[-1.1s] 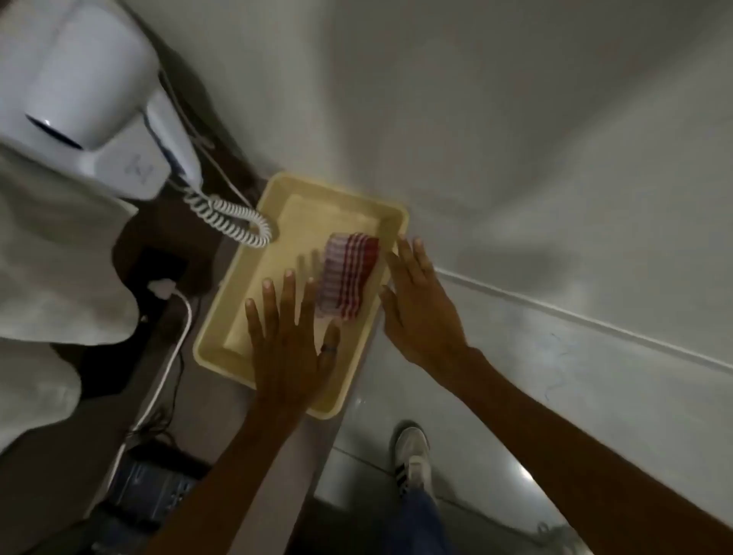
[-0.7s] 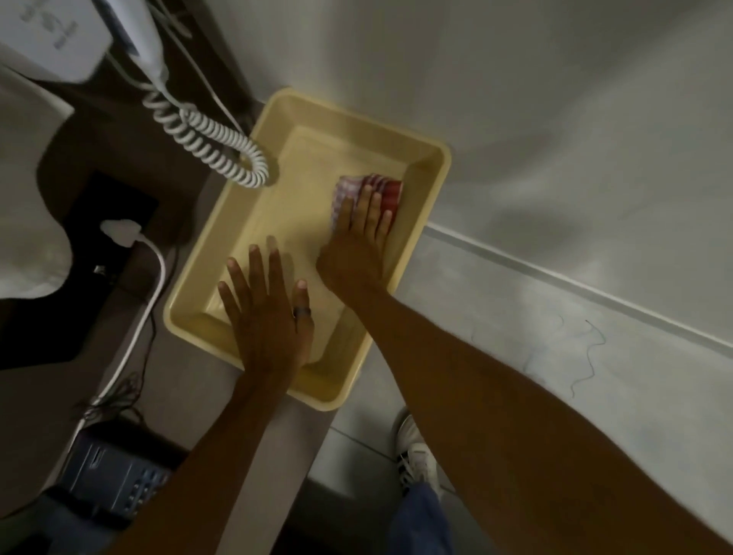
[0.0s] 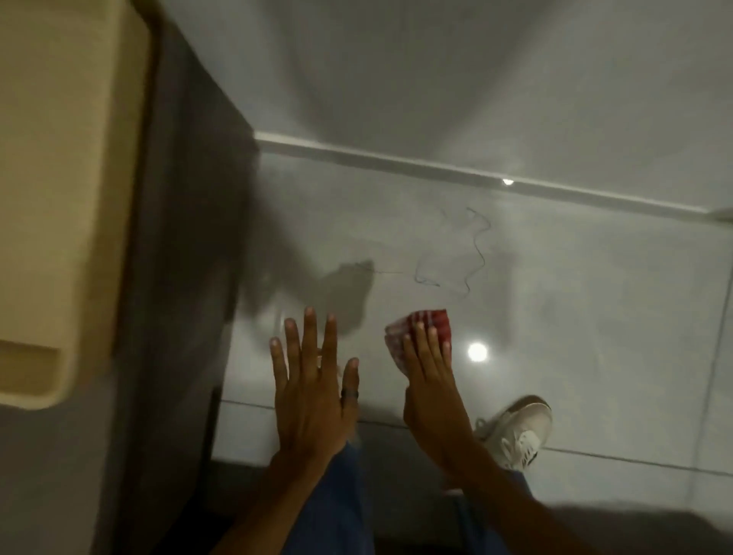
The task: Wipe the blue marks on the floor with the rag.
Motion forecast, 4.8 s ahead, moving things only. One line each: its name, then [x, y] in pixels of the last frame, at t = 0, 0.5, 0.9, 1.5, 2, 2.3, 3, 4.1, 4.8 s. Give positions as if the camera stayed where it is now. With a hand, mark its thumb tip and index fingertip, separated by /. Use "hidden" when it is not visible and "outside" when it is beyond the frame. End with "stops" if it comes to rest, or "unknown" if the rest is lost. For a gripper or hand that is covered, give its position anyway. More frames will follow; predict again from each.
red and white checkered rag: [419, 341] [463, 315] [456, 272] [470, 233] [477, 227] [452, 268] [427, 247] [377, 251] [440, 221]
left hand: [354, 360]/[328, 317] [374, 300]/[351, 280] [374, 295]/[349, 276] [374, 295]/[349, 276] [373, 295]/[349, 277] [374, 296]/[349, 277] [374, 296]/[350, 278] [380, 301]/[349, 278] [386, 296]/[349, 278]
right hand: [424, 390]/[413, 334] [434, 332]/[452, 305] [444, 294]/[447, 267] [455, 243]/[468, 217] [458, 233]/[469, 209] [435, 282]/[443, 256] [411, 258]/[420, 231] [361, 270]/[358, 244] [426, 233]/[431, 206]

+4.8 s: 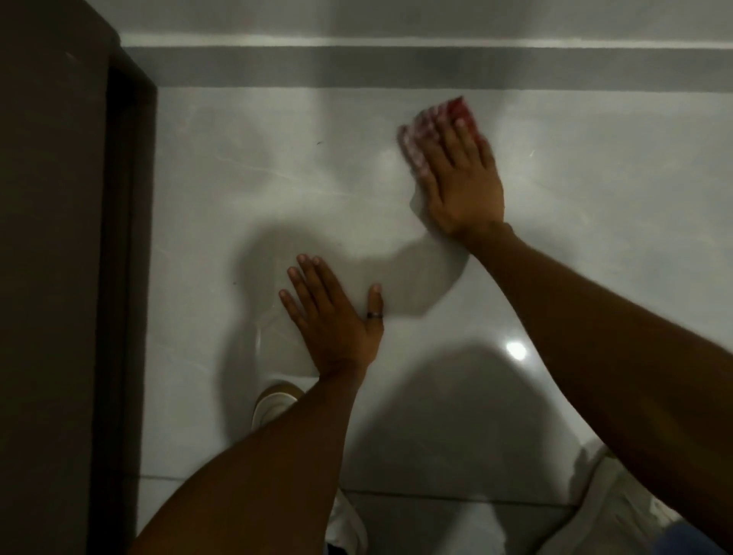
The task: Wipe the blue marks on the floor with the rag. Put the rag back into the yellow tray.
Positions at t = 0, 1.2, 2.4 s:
red and white checkered rag: [443, 137] [389, 221] hidden
right hand: [422, 168]/[424, 123] [385, 266]/[360, 214] unknown

